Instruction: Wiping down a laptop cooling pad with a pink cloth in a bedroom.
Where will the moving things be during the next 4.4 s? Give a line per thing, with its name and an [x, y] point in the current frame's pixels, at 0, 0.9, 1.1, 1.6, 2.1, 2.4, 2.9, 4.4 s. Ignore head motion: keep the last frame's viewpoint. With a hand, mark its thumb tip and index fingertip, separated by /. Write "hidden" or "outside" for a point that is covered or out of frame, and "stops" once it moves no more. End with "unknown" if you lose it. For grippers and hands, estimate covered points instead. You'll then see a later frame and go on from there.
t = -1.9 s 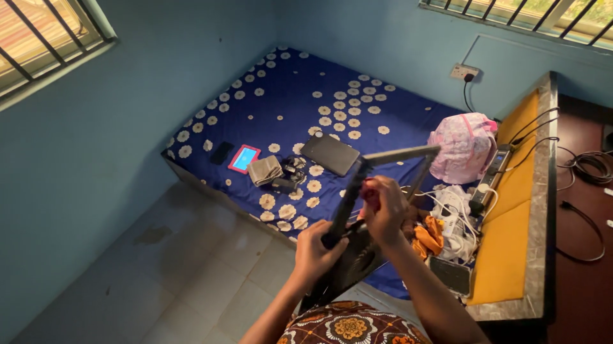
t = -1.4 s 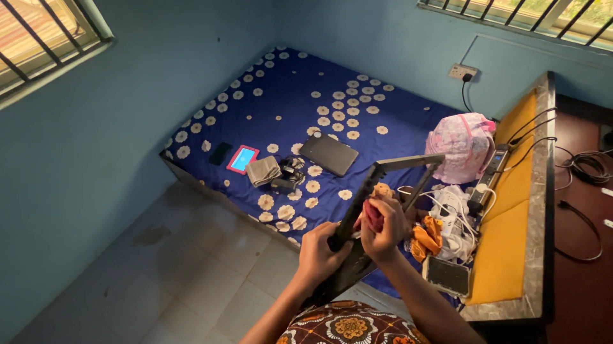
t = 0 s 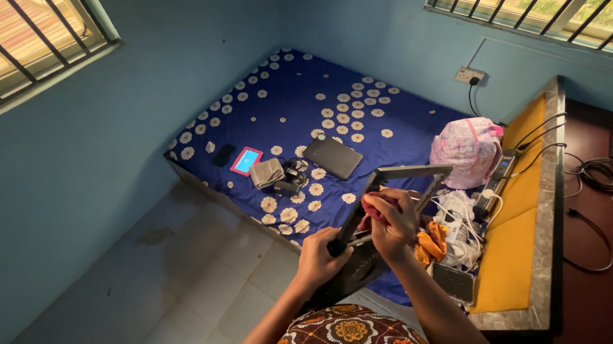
left hand: [351, 250]/[350, 236] [348, 251]/[348, 238] [350, 251]/[349, 237] [351, 254]/[349, 241] [348, 254]/[349, 242] [347, 251]/[346, 239] [346, 251]/[346, 238] [344, 257]/[343, 246]
right hand: [369, 202]/[370, 196] [381, 207]/[379, 195] [374, 209]/[372, 200] [380, 202]/[382, 196] [387, 208]/[383, 194] [381, 206]/[384, 193] [375, 207]/[382, 193] [386, 216]/[379, 201]

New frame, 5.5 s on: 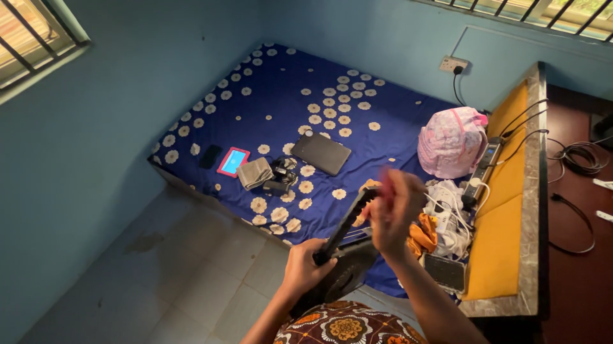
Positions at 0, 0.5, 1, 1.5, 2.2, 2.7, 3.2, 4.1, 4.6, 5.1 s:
pink cloth: [383, 194] [376, 188] [382, 205] [366, 218] [372, 215] [378, 220] [382, 222] [372, 232] [373, 238] [383, 241]
right hand: [384, 196]/[394, 176] [384, 192]/[381, 183] [383, 203]/[388, 198] [359, 215]/[365, 206] [368, 206]/[375, 201] [374, 209]/[379, 206] [376, 208]/[382, 206] [370, 215]/[368, 211] [374, 214]/[378, 213] [392, 220]/[394, 215]

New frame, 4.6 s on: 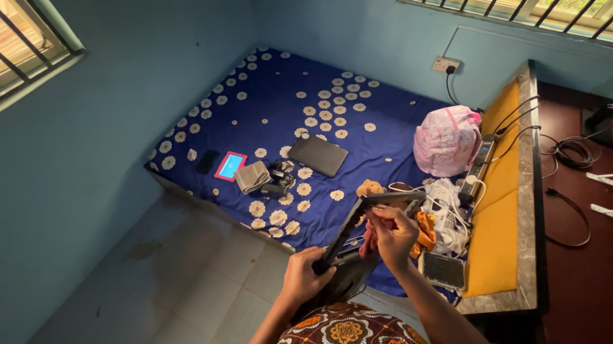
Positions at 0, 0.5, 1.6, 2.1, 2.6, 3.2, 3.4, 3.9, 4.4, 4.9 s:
black laptop cooling pad: [346, 268] [347, 269] [347, 270] [341, 267] [339, 267] [335, 254] [332, 249] [354, 237] [348, 235] [340, 240]
pink cloth: [370, 237] [380, 239] [349, 210] [360, 192] [359, 218] [372, 211] [361, 210] [325, 237] [332, 250] [352, 234]
left hand: [333, 270]/[333, 257] [334, 271]/[335, 259] [331, 272]/[329, 260] [325, 270]/[326, 257] [314, 279]/[313, 266] [298, 274]/[295, 251] [309, 280]/[309, 239] [332, 250]/[332, 245] [327, 253]/[330, 253] [331, 253]/[332, 257]
right hand: [370, 213]/[374, 212] [387, 218]/[390, 214] [357, 215]/[356, 194] [361, 211]/[364, 187] [375, 200]/[381, 186] [374, 204]/[379, 198] [363, 209]/[367, 204] [329, 245]/[328, 230] [340, 236]/[345, 221] [358, 216]/[361, 201]

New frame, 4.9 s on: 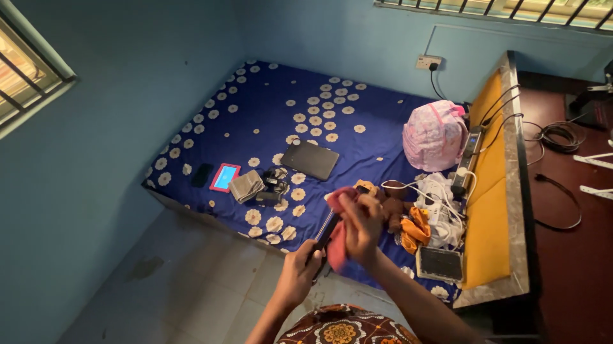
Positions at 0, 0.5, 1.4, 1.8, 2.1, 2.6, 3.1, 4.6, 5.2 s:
black laptop cooling pad: [328, 237] [332, 243] [329, 245] [332, 248] [335, 248] [334, 247] [336, 245] [339, 246] [337, 240]
pink cloth: [337, 229] [342, 222] [345, 254] [349, 250] [360, 252] [358, 248] [361, 248] [366, 224] [351, 251]
right hand: [342, 211]/[343, 197] [344, 221]/[349, 205] [361, 209]/[356, 204] [358, 208]/[359, 200] [357, 205]/[359, 200] [358, 203]/[360, 201] [364, 206]/[364, 203] [363, 220]/[357, 209] [365, 211]/[370, 210]

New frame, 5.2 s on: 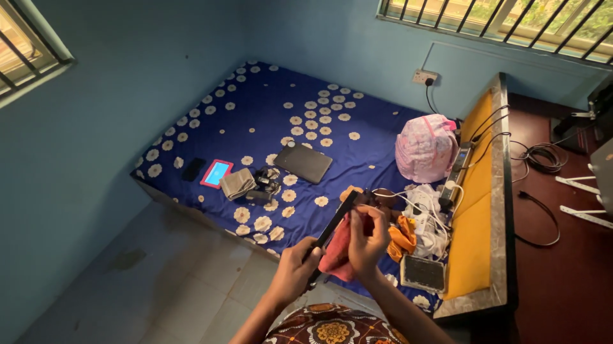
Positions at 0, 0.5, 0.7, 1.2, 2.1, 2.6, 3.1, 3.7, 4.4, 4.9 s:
pink cloth: [338, 250] [346, 246] [347, 247] [342, 247] [340, 240] [334, 233] [337, 235] [336, 236] [353, 233] [341, 234]
right hand: [355, 212]/[360, 211] [363, 207]/[363, 205] [363, 207]/[363, 204] [357, 208]/[358, 208] [356, 205]/[354, 200] [349, 199]/[349, 193] [349, 197]/[352, 192] [353, 198]/[351, 196] [379, 203]/[380, 201] [353, 198]/[353, 195]

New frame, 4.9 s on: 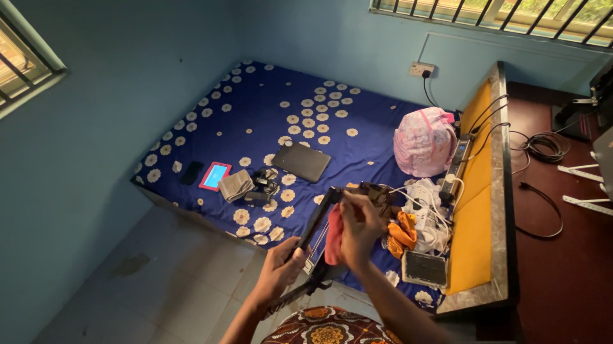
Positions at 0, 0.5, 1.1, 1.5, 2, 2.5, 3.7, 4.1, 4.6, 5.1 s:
pink cloth: [333, 236] [326, 236] [322, 238] [337, 248] [338, 236] [337, 229] [344, 243] [337, 241] [333, 238] [336, 234]
right hand: [345, 199]/[345, 196] [340, 199]/[343, 200] [338, 203]/[340, 203] [357, 214]/[360, 215] [358, 206]/[359, 196] [347, 190]/[351, 188] [370, 209]/[371, 205] [358, 203]/[360, 201] [355, 201]/[362, 199] [353, 203]/[356, 189]

